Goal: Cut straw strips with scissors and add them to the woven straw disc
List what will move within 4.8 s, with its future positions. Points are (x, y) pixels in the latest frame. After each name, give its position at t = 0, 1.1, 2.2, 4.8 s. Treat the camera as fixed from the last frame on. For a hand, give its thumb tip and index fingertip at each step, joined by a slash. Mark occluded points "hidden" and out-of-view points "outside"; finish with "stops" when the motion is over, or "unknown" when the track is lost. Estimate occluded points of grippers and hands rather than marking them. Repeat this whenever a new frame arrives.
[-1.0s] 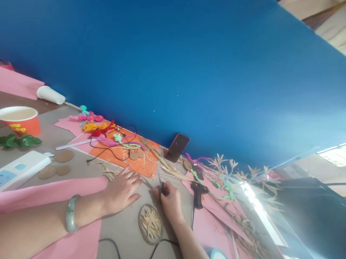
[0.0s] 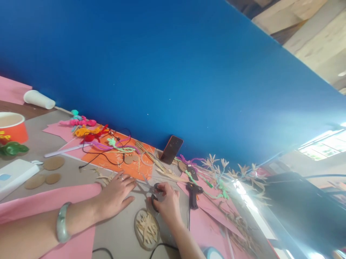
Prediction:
black-handled scissors: (151, 190) (150, 191) (155, 189) (147, 198)
right hand: (154, 198)/(158, 188) (153, 200)/(157, 189) (153, 195)/(160, 196) unknown

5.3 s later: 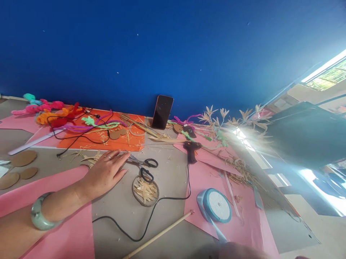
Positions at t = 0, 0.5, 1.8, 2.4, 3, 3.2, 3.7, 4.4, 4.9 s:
black-handled scissors: (142, 165) (142, 165) (144, 159) (145, 158) (146, 160) (140, 164) (146, 159) (151, 157) (149, 156)
short straw strip: hidden hidden hidden hidden (129, 173) (133, 173) (130, 167) (126, 158) (127, 157)
left hand: (126, 168)/(131, 154) (126, 168)/(131, 154) (121, 162)/(125, 155) (118, 159)/(120, 162) (129, 167)/(128, 168) (131, 174)/(131, 172) (130, 168)/(128, 161) (126, 159)/(123, 154) (126, 160)/(124, 158)

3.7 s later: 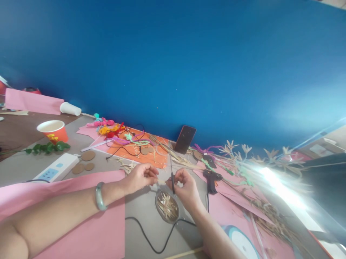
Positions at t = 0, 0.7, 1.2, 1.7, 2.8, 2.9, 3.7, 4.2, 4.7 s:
black-handled scissors: (172, 176) (176, 175) (173, 174) (174, 173) (164, 178) (167, 175) (193, 174) (180, 173) (154, 167)
short straw strip: (158, 181) (156, 172) (155, 172) (154, 171) (156, 182) (154, 175) (150, 165) (149, 160) (149, 161)
left hand: (159, 181)/(156, 175) (156, 172)/(153, 168) (155, 174)/(153, 172) (153, 174)/(152, 173) (157, 177)/(155, 181) (155, 175)/(154, 179) (149, 168)/(149, 171) (147, 164)/(148, 167) (146, 162)/(147, 165)
right hand: (169, 180)/(177, 179) (172, 178)/(179, 179) (169, 178)/(177, 180) (171, 177)/(177, 179) (163, 183)/(168, 184) (168, 180)/(172, 181) (198, 178)/(200, 178) (180, 176)/(185, 173) (151, 170)/(156, 165)

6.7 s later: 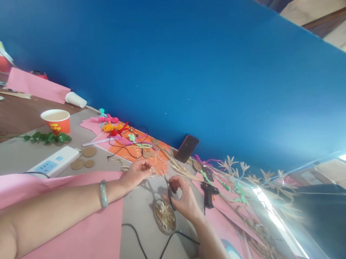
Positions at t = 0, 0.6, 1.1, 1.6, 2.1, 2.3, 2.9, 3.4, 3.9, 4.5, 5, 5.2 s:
left hand: (156, 170)/(153, 170) (156, 169)/(151, 169) (156, 170)/(151, 170) (156, 170)/(151, 171) (156, 169)/(151, 170) (155, 168)/(149, 170) (154, 169)/(147, 169) (154, 170)/(147, 170) (156, 170)/(154, 173) (157, 173)/(155, 180) stops

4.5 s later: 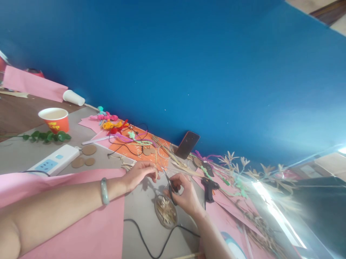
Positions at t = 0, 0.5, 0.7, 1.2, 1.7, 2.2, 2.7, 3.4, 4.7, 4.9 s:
black-handled scissors: (170, 183) (169, 183) (168, 185) (167, 185) (167, 184) (171, 183) (175, 178) (172, 177) (175, 181) (172, 184)
short straw strip: (157, 172) (153, 173) (154, 173) (154, 173) (154, 173) (155, 174) (159, 175) (162, 180) stops
left hand: (157, 169)/(156, 176) (155, 169)/(156, 176) (156, 169)/(157, 177) (157, 169)/(158, 178) (157, 170)/(158, 178) (158, 170)/(158, 177) (161, 175)/(158, 174) (160, 180)/(157, 177) (157, 177)/(161, 169) (159, 175)/(161, 168)

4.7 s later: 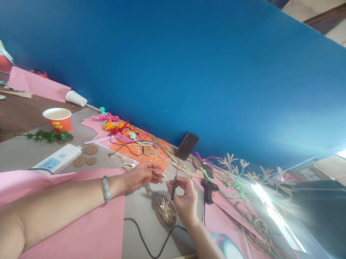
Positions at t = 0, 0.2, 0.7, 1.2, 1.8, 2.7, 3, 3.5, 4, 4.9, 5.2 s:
black-handled scissors: (175, 181) (172, 184) (173, 180) (173, 179) (173, 178) (173, 179) (171, 181) (168, 185) (168, 185) (178, 185) (174, 186)
short straw strip: (163, 178) (162, 177) (160, 176) (160, 176) (160, 176) (161, 180) (160, 180) (160, 177) (160, 175) (159, 170) (159, 168)
left hand: (157, 177)/(161, 169) (159, 175)/(161, 169) (159, 178)/(158, 171) (159, 174)/(158, 167) (158, 169)/(160, 164) (160, 173)/(160, 176) (160, 173)/(157, 174) (160, 172)/(159, 176) (160, 172)/(159, 176) (157, 163)/(154, 166) (155, 161)/(152, 162)
right hand: (169, 184)/(174, 181) (168, 185)/(171, 182) (166, 183)/(173, 179) (165, 182)/(173, 179) (164, 183)/(173, 178) (164, 184)/(172, 180) (164, 186)/(171, 180) (168, 192)/(170, 187) (168, 192)/(171, 187) (170, 191)/(175, 180) (168, 194)/(173, 184)

